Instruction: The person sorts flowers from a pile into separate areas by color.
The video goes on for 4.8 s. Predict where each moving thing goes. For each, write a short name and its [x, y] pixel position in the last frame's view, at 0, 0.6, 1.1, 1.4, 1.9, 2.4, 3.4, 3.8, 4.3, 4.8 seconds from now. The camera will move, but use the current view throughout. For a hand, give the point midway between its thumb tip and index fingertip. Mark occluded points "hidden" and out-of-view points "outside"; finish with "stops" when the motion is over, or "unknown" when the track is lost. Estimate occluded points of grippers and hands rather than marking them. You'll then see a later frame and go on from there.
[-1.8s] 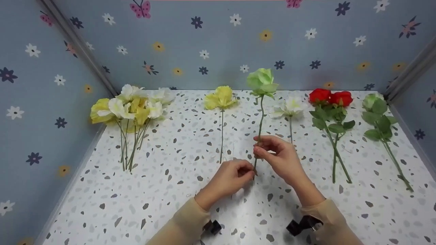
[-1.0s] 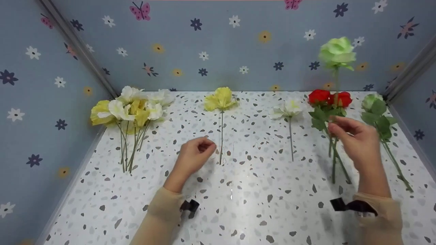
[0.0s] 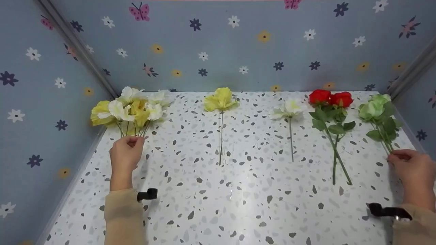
white flower: [154, 114] [154, 114] [154, 114] [154, 114] [154, 111] [156, 96] [270, 110] [277, 117] [282, 114] [279, 89]
left hand: [137, 135] [126, 144] [129, 152] [129, 153] [128, 151] [137, 138] [249, 164] [256, 173] [254, 173] [219, 148]
right hand: [388, 152] [387, 152] [388, 153] [388, 153] [388, 154] [391, 147] [261, 153] [256, 159] [256, 157] [275, 133]

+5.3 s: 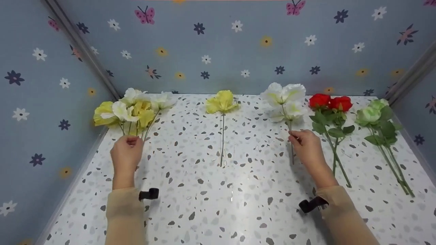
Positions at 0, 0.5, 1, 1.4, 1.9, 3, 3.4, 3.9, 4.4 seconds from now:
white flower: [283, 99] [281, 106] [281, 108] [276, 109] [266, 114] [258, 117] [258, 117] [275, 97] [282, 104]
left hand: [136, 136] [127, 146] [129, 148] [130, 151] [130, 154] [132, 157] [134, 157] [135, 156] [131, 150]
right hand: [285, 132] [286, 133] [286, 137] [285, 138] [285, 142] [287, 141] [285, 147] [286, 138] [286, 142]

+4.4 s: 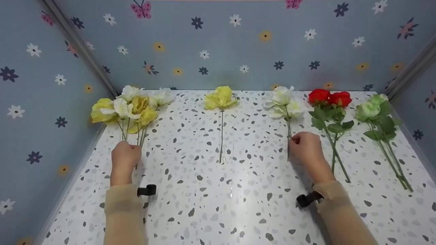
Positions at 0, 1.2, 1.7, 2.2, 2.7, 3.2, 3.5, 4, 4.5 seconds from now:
yellow flower: [140, 106] [249, 70] [264, 83] [275, 81] [262, 72] [203, 79] [206, 100] stops
left hand: [129, 148] [228, 145] [245, 157] [249, 163] [239, 153] [204, 136] [204, 141] [206, 144] [169, 136]
right hand: [286, 138] [247, 138] [248, 140] [252, 139] [258, 135] [280, 130] [285, 129] [288, 129] [295, 129]

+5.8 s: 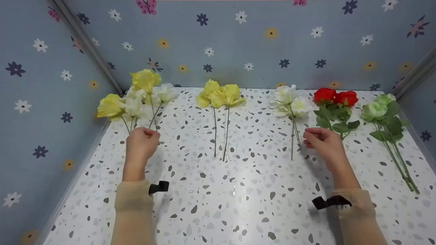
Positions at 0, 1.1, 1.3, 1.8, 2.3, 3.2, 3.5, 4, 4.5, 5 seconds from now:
yellow flower: [146, 86] [266, 99] [264, 99] [264, 94] [259, 90] [222, 95] [222, 97] [225, 101] stops
white flower: [133, 109] [133, 109] [133, 109] [133, 109] [133, 109] [133, 109] [133, 109] [133, 106] [120, 82] [194, 67]
left hand: [153, 132] [249, 152] [250, 154] [251, 157] [189, 131] [125, 147] [126, 147] [124, 147] [131, 127] [200, 123]
right hand: [299, 129] [251, 141] [252, 141] [253, 140] [248, 131] [217, 125] [215, 127] [218, 131] [237, 128] [259, 132]

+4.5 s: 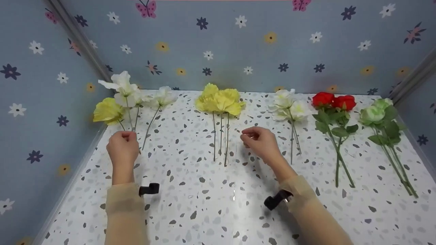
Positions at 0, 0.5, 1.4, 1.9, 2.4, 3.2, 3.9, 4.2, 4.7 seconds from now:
white flower: [123, 88] [196, 72] [270, 103] [279, 100] [273, 97] [277, 90] [306, 77] [296, 80] [289, 90]
left hand: [129, 131] [199, 128] [248, 157] [253, 164] [251, 162] [220, 142] [139, 137] [139, 139] [139, 143]
right hand: [237, 132] [259, 136] [250, 146] [258, 139] [252, 143] [262, 137] [294, 116] [289, 110] [284, 120]

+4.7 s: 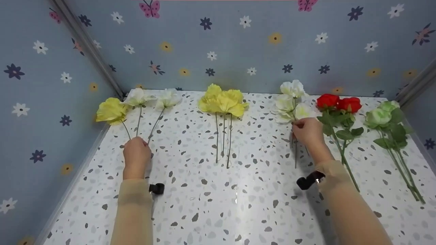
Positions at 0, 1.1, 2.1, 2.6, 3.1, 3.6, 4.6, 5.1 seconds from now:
white flower: [294, 92] [300, 97] stops
white flower: [167, 101] [158, 91] [253, 85] [264, 94] [260, 90] [262, 91] [281, 90] [284, 96]
left hand: [142, 143] [150, 133] [244, 156] [252, 167] [254, 167] [253, 168] [148, 133] [119, 147]
right hand: [287, 122] [287, 124] [257, 141] [252, 148] [253, 147] [251, 148] [295, 122] [295, 129]

